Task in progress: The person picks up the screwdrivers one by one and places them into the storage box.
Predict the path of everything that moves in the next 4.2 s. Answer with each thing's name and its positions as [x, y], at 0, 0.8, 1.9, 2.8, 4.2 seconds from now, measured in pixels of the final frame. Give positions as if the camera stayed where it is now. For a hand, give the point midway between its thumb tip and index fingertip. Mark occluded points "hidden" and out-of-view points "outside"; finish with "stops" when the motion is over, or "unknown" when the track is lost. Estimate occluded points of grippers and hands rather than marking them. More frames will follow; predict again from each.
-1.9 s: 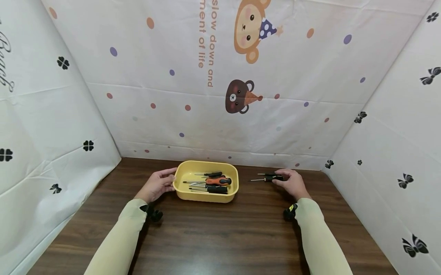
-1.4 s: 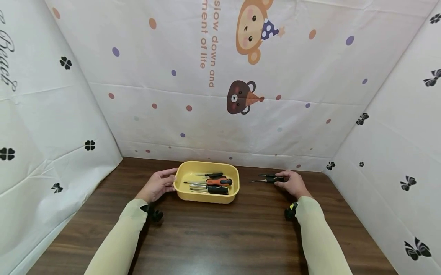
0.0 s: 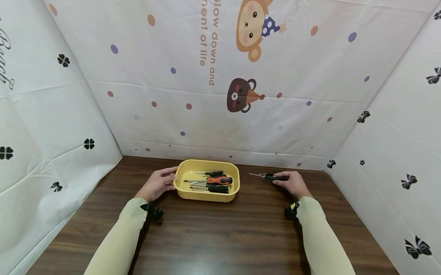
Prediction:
black and green handled screwdriver: [268, 177] [262, 171] [236, 167] [219, 170] [213, 175]
right hand: [276, 180] [270, 175] [244, 170] [225, 172] [220, 175]

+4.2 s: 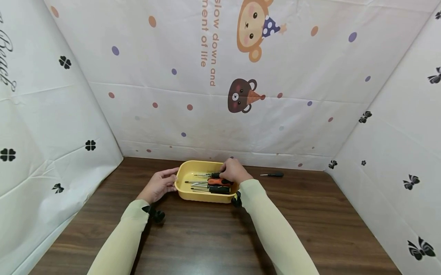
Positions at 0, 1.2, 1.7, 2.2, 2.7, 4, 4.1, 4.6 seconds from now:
small slim black screwdriver: [272, 175] [272, 175] [272, 175] [272, 175] [273, 174] [271, 175] [271, 175] [259, 171]
right hand: [221, 176] [229, 169] [248, 165] [270, 171] [276, 175] [277, 178] [276, 178] [264, 175]

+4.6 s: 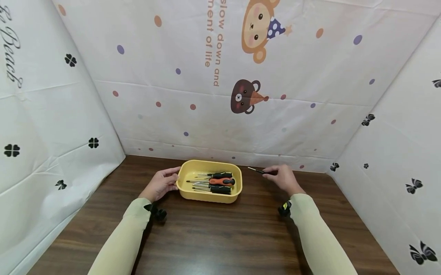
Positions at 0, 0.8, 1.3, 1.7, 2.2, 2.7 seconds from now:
small slim black screwdriver: [261, 172] [237, 177] [221, 181] [214, 184] stops
right hand: [265, 175] [241, 180] [226, 185] stops

